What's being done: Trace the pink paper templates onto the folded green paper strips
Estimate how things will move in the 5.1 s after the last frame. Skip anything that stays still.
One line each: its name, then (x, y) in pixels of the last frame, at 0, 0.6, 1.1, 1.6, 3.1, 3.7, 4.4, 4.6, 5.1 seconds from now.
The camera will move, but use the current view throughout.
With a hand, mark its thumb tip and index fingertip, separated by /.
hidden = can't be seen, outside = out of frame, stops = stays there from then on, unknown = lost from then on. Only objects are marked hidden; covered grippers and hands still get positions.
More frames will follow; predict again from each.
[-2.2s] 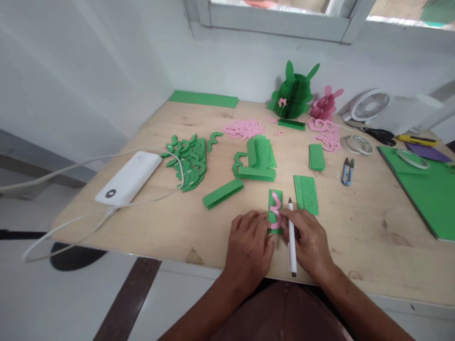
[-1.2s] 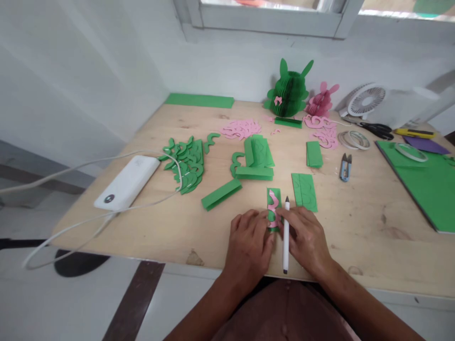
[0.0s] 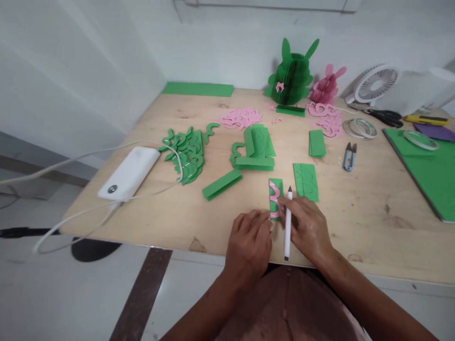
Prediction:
white pen: (288, 224) (288, 224) (288, 224) (288, 223) (293, 240) stops
right hand: (285, 212)/(277, 203) (283, 212)/(276, 205) (285, 211)/(277, 203) (285, 211)/(277, 203) (292, 225)/(276, 211) stops

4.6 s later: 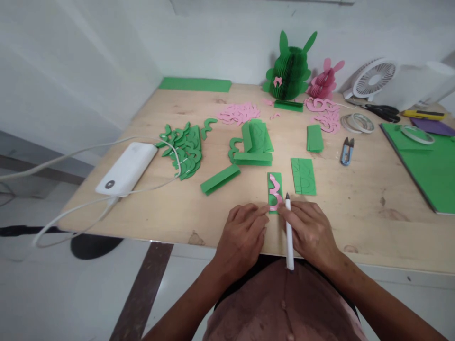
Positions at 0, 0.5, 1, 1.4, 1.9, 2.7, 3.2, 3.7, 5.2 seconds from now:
left hand: (263, 228)/(270, 225) (262, 229)/(269, 226) (262, 228)/(269, 225) (262, 228)/(269, 227) (262, 228)/(269, 226) (266, 228)/(274, 226) (265, 219)/(279, 208) (261, 222)/(276, 210) (256, 223)/(274, 210)

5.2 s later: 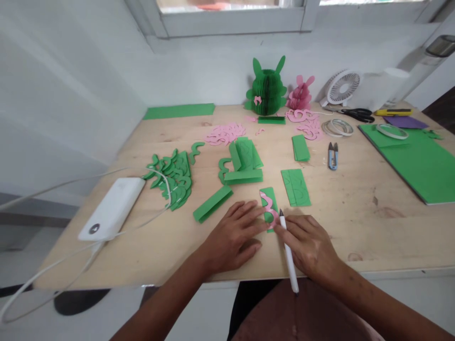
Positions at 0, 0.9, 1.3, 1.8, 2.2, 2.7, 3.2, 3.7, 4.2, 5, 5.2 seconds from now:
left hand: (256, 244)/(272, 227) (258, 243)/(273, 228) (259, 243)/(272, 228) (256, 242)/(270, 228) (258, 242)/(267, 226) (259, 243)/(266, 228) (254, 237)/(266, 218) (255, 237)/(266, 214) (254, 237)/(266, 215) (257, 232)/(271, 220) (259, 233)/(271, 222)
right hand: (284, 236)/(273, 229) (289, 234)/(275, 224) (287, 233)/(271, 219) (283, 238)/(269, 227) stops

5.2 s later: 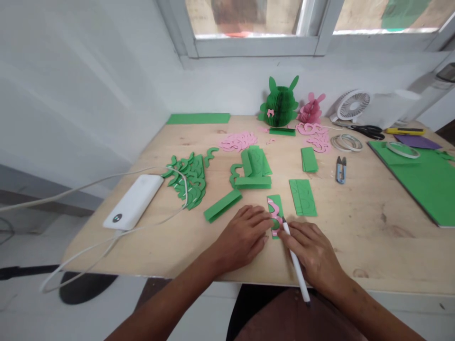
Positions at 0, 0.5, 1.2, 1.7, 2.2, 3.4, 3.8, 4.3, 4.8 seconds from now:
white pen: (295, 260) (296, 258) (318, 230) (313, 223) (310, 225) (309, 226) (310, 228) stops
right hand: (289, 245)/(276, 235) (289, 245)/(274, 230) (290, 224)/(283, 219) (285, 219)/(286, 221) (283, 221)/(283, 222) stops

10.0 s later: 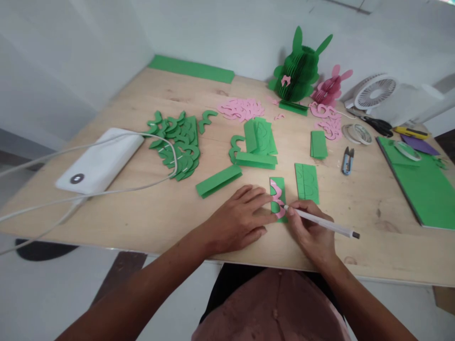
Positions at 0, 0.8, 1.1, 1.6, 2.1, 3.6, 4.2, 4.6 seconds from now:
white pen: (320, 221) (315, 222) (315, 225) (317, 230) (318, 231) (314, 216) (313, 211) (307, 210)
right hand: (290, 210)/(289, 211) (287, 210)/(286, 210) (289, 212)/(286, 212) (288, 213)/(287, 214) (287, 214)/(287, 217) (291, 199)/(280, 189) (295, 194)/(286, 185) (293, 193)/(284, 183)

